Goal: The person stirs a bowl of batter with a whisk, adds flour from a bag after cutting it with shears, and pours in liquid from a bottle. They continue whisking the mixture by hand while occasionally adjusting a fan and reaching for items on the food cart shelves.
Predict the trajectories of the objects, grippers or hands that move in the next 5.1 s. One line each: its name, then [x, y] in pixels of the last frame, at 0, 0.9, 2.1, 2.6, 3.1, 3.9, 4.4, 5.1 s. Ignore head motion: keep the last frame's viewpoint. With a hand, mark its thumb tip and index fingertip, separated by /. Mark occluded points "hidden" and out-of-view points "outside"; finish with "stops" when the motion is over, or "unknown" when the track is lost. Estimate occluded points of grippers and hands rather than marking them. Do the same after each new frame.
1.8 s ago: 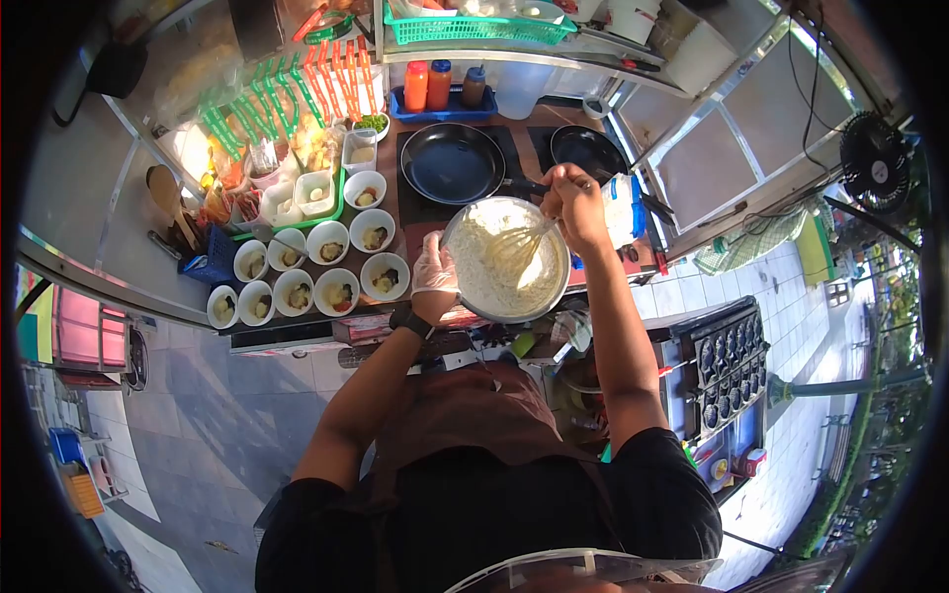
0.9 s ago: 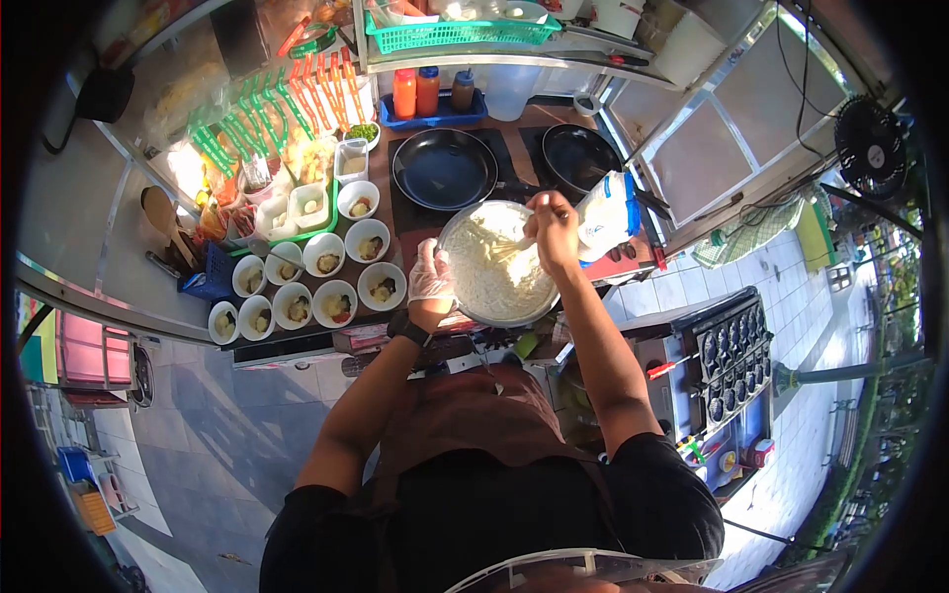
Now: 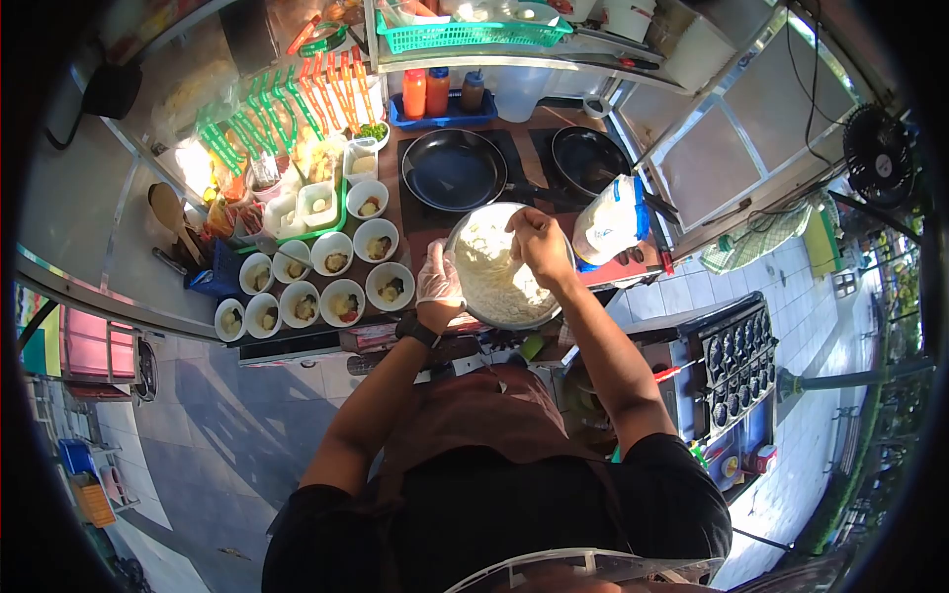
metal wire whisk: [515, 254] [531, 241] [502, 254] [532, 257] [517, 256] [526, 261] [531, 234] [539, 244]
left hand: [454, 255]/[451, 242] [447, 253]/[447, 240] [454, 256]/[447, 229] [456, 251]/[455, 237] [450, 231]/[458, 249] [444, 229]/[451, 260] [456, 260]/[446, 227] [451, 260]/[449, 231]
right hand: [515, 216]/[508, 232] [552, 175]/[541, 192] [527, 203]/[515, 219] [543, 201]/[535, 216] [521, 209]/[517, 226] [534, 205]/[526, 219] [562, 161]/[552, 177] [564, 169]/[553, 186]

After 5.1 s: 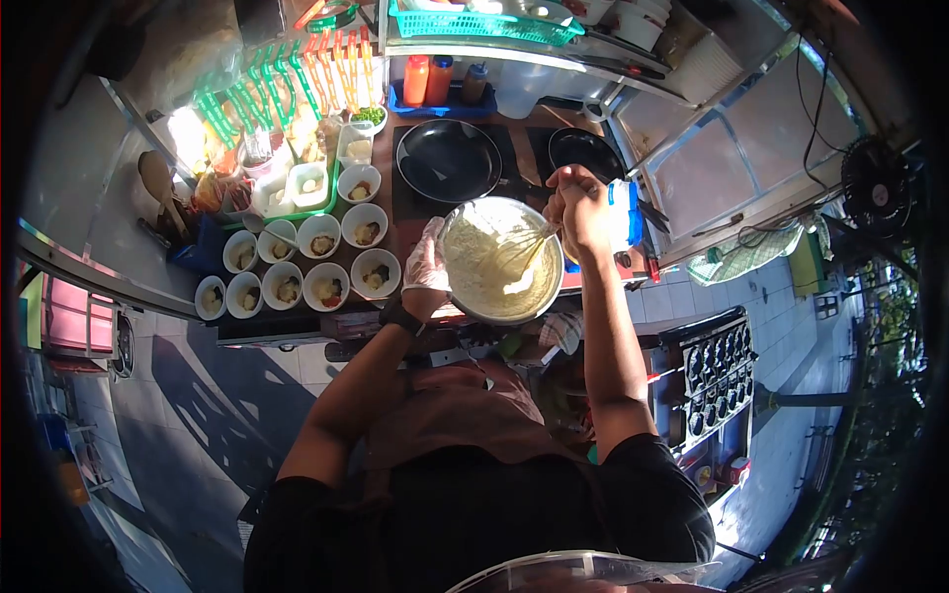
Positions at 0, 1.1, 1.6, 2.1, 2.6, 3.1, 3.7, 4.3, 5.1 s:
metal wire whisk: [532, 240] [496, 264] [524, 235] [519, 265] [494, 252] [498, 265] [516, 249] [513, 235] [524, 224]
right hand: [564, 168]/[552, 184] [509, 206]/[498, 224] [540, 197]/[530, 211] [555, 203]/[541, 222] [512, 215]/[504, 227] [519, 213]/[510, 228] [526, 197]/[519, 208] [538, 189]/[530, 199] [558, 178]/[551, 178]

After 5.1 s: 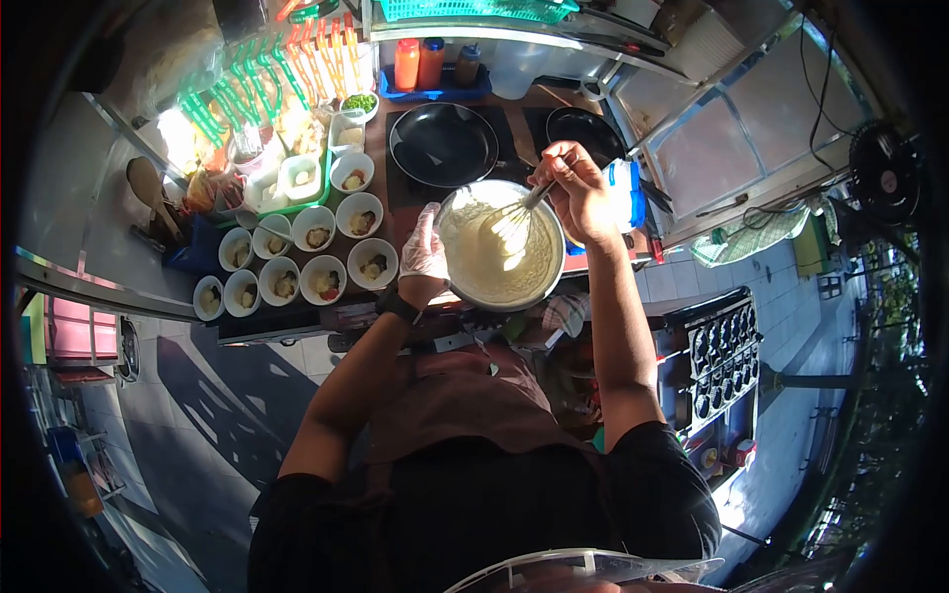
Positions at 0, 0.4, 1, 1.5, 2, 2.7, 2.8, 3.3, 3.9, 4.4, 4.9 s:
metal wire whisk: [522, 209] [519, 230] [523, 203] [544, 189] [516, 217] [517, 243] [517, 228] [515, 219] [496, 231] [500, 222] [516, 230]
left hand: [438, 236]/[433, 206] [442, 238]/[436, 206] [440, 236]/[435, 205] [437, 233]/[435, 204] [436, 235]/[435, 206] [437, 236]/[434, 207] [439, 236]/[434, 207] [443, 239]/[437, 207] [443, 254]/[427, 218] stops
right hand: [556, 159]/[549, 159] [556, 150]/[551, 184] [533, 162]/[545, 149] [580, 126]/[594, 136] [532, 175]/[538, 188] [532, 180]/[524, 205] [533, 178]/[521, 200] [528, 170]/[518, 187] [515, 180]/[507, 198] [516, 171]/[508, 190] [538, 167]/[526, 187]

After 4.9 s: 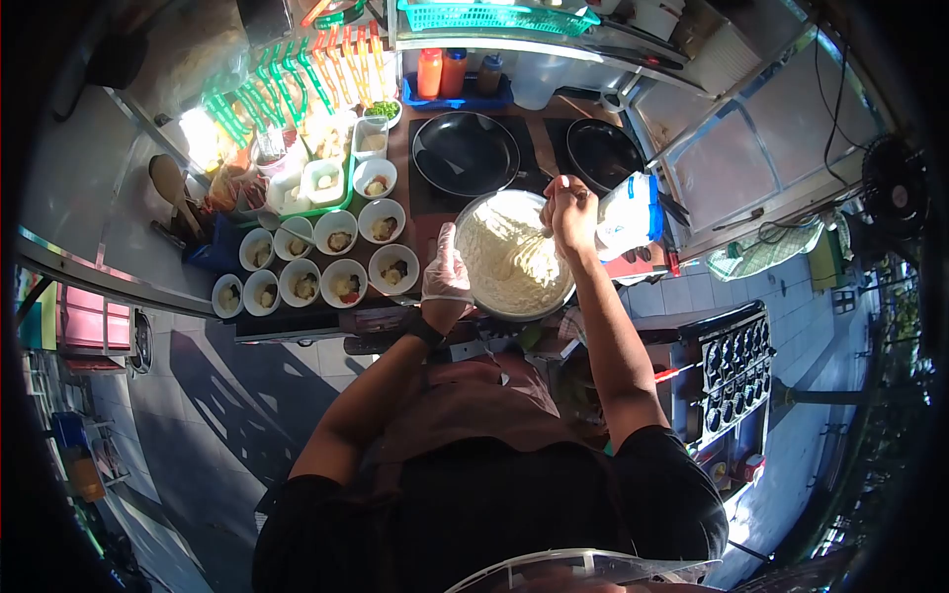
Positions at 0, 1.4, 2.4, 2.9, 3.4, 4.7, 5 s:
metal wire whisk: [537, 240] [524, 248] [536, 245] [534, 256] hidden [521, 237] [511, 250]
left hand: [460, 263]/[448, 225] [451, 248]/[449, 225] [604, 178]/[595, 148] [876, 168]/[871, 138] [867, 152]/[867, 143] [461, 264]/[451, 240] [460, 268]/[452, 240]
right hand: [559, 179]/[548, 198] [527, 202]/[521, 226] [539, 235]/[529, 246] [535, 249]/[526, 260] [515, 255]/[504, 251] [540, 192]/[531, 205] [535, 196]/[529, 209]

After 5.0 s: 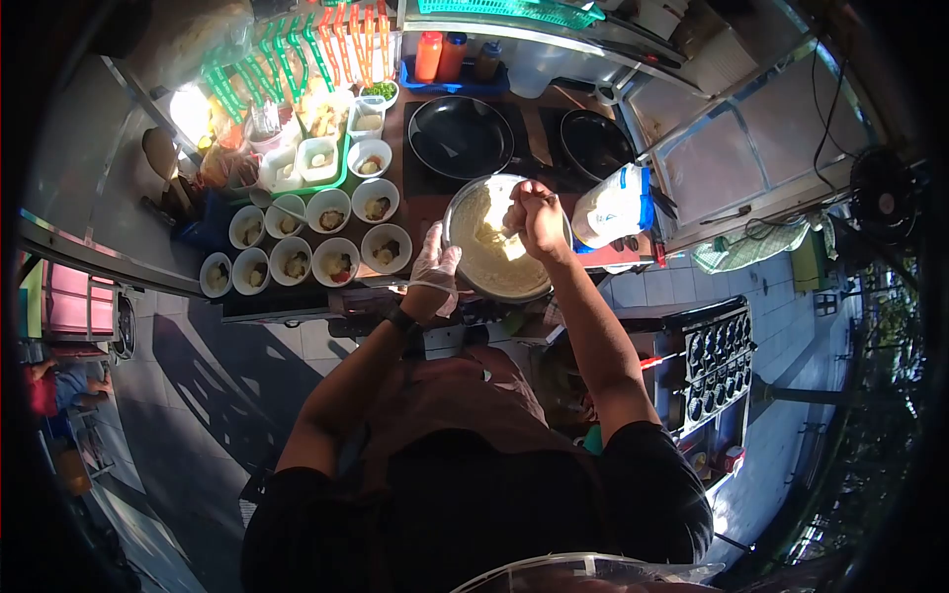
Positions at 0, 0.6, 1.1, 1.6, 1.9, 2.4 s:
metal wire whisk: [506, 233] [518, 231] [514, 226] [507, 222] [506, 221] [520, 215]

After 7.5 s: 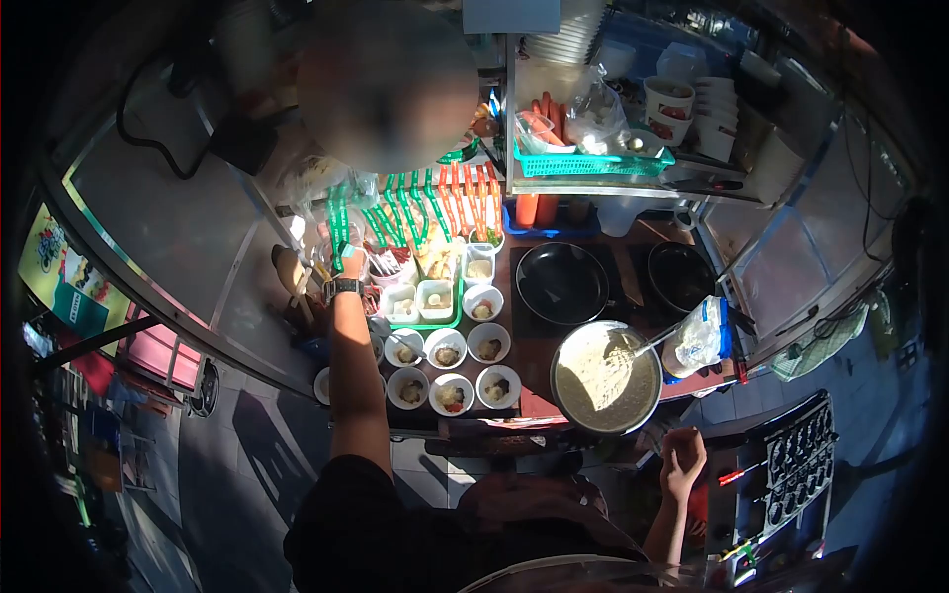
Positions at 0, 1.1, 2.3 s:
tall translucent white plastic bottle: hidden [565, 278] [643, 219]
right hand: [670, 440]/[671, 437] [708, 413]/[710, 414] [750, 386]/[755, 384]

